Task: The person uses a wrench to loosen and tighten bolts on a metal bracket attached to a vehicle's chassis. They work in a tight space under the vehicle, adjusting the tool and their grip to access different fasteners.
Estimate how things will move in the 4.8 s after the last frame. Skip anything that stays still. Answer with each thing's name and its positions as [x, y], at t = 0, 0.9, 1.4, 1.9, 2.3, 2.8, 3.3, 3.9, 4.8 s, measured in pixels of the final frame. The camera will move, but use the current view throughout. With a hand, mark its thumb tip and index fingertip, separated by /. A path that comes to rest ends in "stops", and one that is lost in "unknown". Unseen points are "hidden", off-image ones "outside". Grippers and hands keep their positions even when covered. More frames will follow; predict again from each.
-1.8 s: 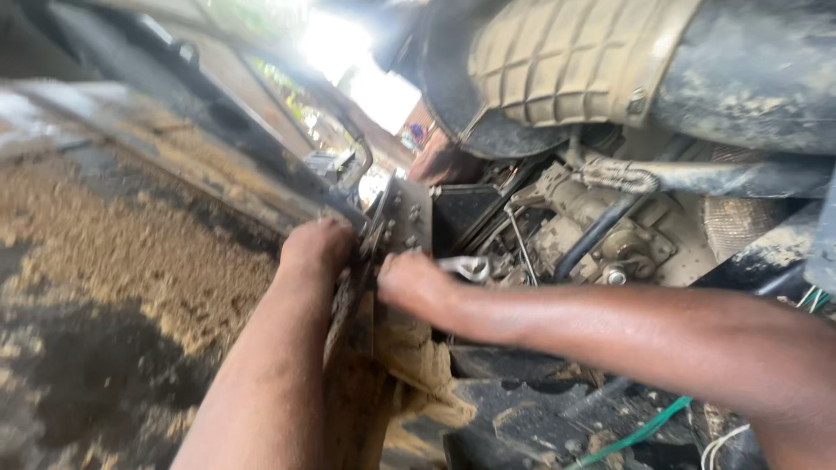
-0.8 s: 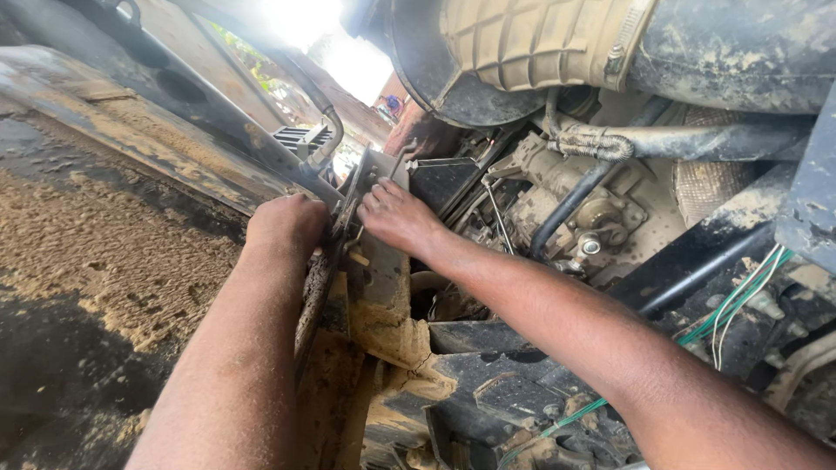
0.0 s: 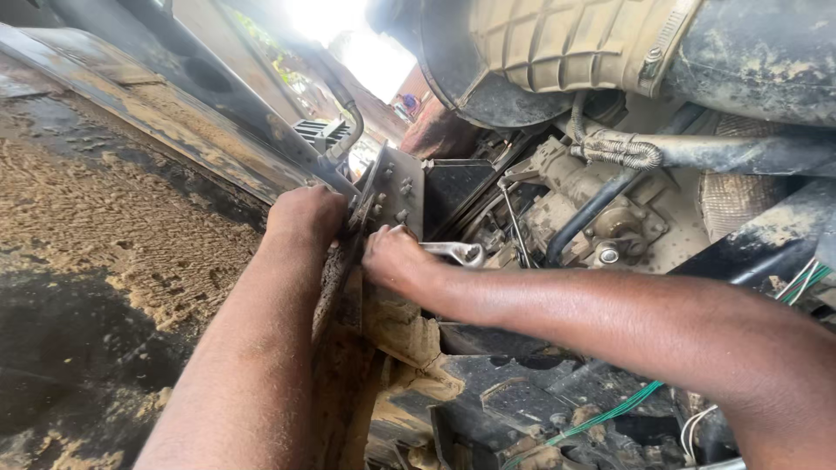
silver offset ring wrench: [435, 249] [411, 206] [434, 192] [446, 248] [444, 192] [405, 194] [435, 242] [429, 183] [430, 187]
left hand: [325, 221]/[326, 222] [336, 210]/[339, 211] [321, 212]/[330, 217] [326, 214]/[329, 221] [326, 214]/[331, 221] [331, 217]/[338, 221] [331, 206]/[340, 209] [321, 213]/[329, 217] [326, 212]/[332, 215]
right hand: [391, 253]/[396, 242] [397, 226]/[391, 221] [394, 240]/[398, 237] [409, 262]/[408, 256] [408, 225]/[409, 224] [397, 216]/[388, 216] [412, 253]/[422, 254] [409, 226]/[394, 213] [395, 235]/[405, 236]

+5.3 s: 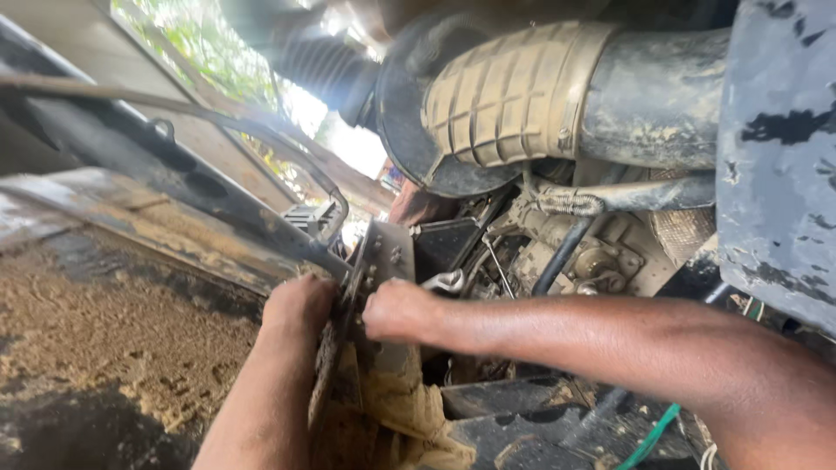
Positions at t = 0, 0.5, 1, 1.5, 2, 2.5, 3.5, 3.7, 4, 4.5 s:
silver offset ring wrench: [431, 285] [410, 263] [401, 259] [430, 292] [446, 291] [403, 266] [423, 302] [422, 305] [425, 322] [399, 268]
right hand: [390, 327]/[392, 325] [388, 291]/[392, 296] [381, 288]/[376, 287] [391, 321]/[395, 320] [402, 323]/[410, 323] [379, 295]/[386, 294] [377, 321]/[376, 307] [398, 319]/[385, 304] [394, 336]/[402, 319] [386, 302]/[383, 306]

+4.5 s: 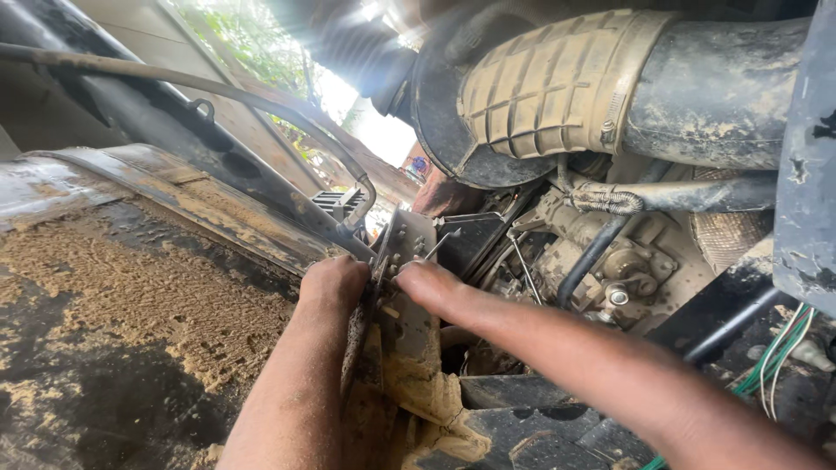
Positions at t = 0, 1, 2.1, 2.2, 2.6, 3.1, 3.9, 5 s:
silver offset ring wrench: [427, 256] [446, 298] [420, 258] [419, 254] [464, 286] [465, 281] [419, 248] [450, 259]
right hand: [413, 288]/[409, 292] [414, 318]/[414, 300] [410, 281]/[409, 281] [406, 276]/[402, 272] [414, 308]/[419, 309] [419, 319]/[428, 320] [410, 278]/[402, 271] [438, 294]/[411, 280]

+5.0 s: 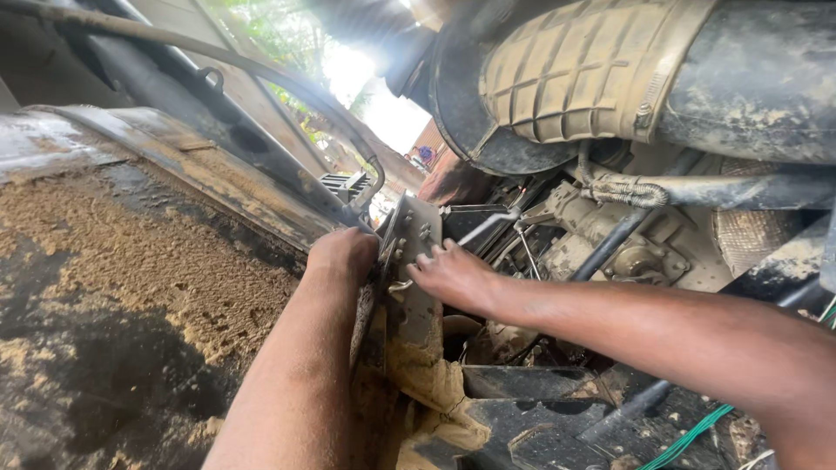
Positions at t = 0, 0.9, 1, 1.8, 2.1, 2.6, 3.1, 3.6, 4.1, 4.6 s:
silver offset ring wrench: [460, 244] [426, 235] [428, 231] [456, 292] [464, 290] [472, 234] [468, 242] [433, 237] [471, 272] [463, 263]
left hand: [357, 257]/[364, 261] [363, 255]/[367, 258] [365, 252]/[368, 254] [361, 256]/[366, 259] [362, 253]/[366, 256] [351, 266]/[351, 265] [355, 269]/[349, 266] [353, 272]/[350, 267] [351, 261]/[356, 261] [354, 277]/[346, 270]
right hand: [446, 279]/[419, 263] [424, 264]/[413, 255] [422, 258]/[408, 248] [414, 316]/[418, 315] [413, 298]/[417, 283] [454, 268]/[454, 273] [455, 269]/[446, 276] [424, 262]/[416, 261] [406, 313]/[425, 297] [426, 294]/[436, 288]

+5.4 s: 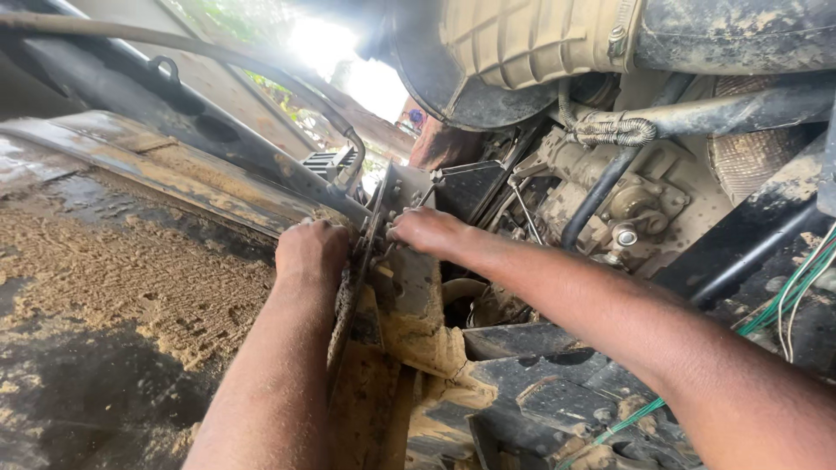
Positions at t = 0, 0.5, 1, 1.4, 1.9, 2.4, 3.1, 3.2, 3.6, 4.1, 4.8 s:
silver offset ring wrench: [415, 209] [453, 237] [453, 252] [428, 203] [435, 255] [448, 237] [416, 208] [422, 221] [418, 235] [414, 221] [441, 211]
left hand: [329, 259]/[328, 251] [336, 248]/[332, 249] [332, 254]/[325, 257] [336, 242]/[337, 248] [329, 246]/[334, 245] [329, 245]/[333, 246] [328, 254]/[327, 252] [332, 253]/[329, 253] [334, 244]/[337, 239] [337, 247]/[337, 244] [328, 254]/[325, 250]
right hand: [393, 235]/[400, 245] [408, 271]/[420, 270] [416, 281]/[421, 281] [419, 231]/[411, 234] [412, 264]/[421, 265] [428, 282]/[432, 282] [403, 233]/[405, 243] [403, 248]/[405, 249] [399, 234]/[404, 253] [412, 243]/[399, 233] [431, 258]/[424, 244]

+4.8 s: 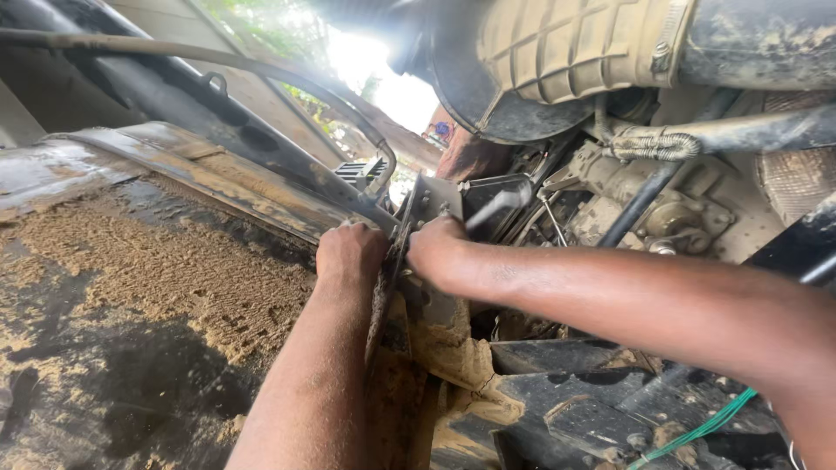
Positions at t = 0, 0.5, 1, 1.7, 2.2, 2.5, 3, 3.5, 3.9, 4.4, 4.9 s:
silver offset ring wrench: [473, 222] [474, 279] [476, 236] [474, 225] [445, 220] [472, 223] [473, 228] [447, 213] [481, 273] [487, 218] [446, 220]
left hand: [362, 260]/[359, 256] [369, 251]/[369, 253] [368, 257]/[369, 250] [365, 259]/[368, 254] [368, 256]/[367, 254] [370, 246]/[372, 248] [369, 257]/[365, 256] [366, 256]/[365, 252] [374, 248]/[375, 253] stops
right hand: [462, 268]/[455, 254] [436, 296]/[440, 290] [454, 267]/[456, 270] [453, 253]/[453, 257] [430, 241]/[432, 248] [439, 261]/[444, 262] [444, 272]/[448, 270] [432, 250]/[437, 254] [439, 301]/[442, 302] [468, 250]/[468, 251] [436, 247]/[439, 244]

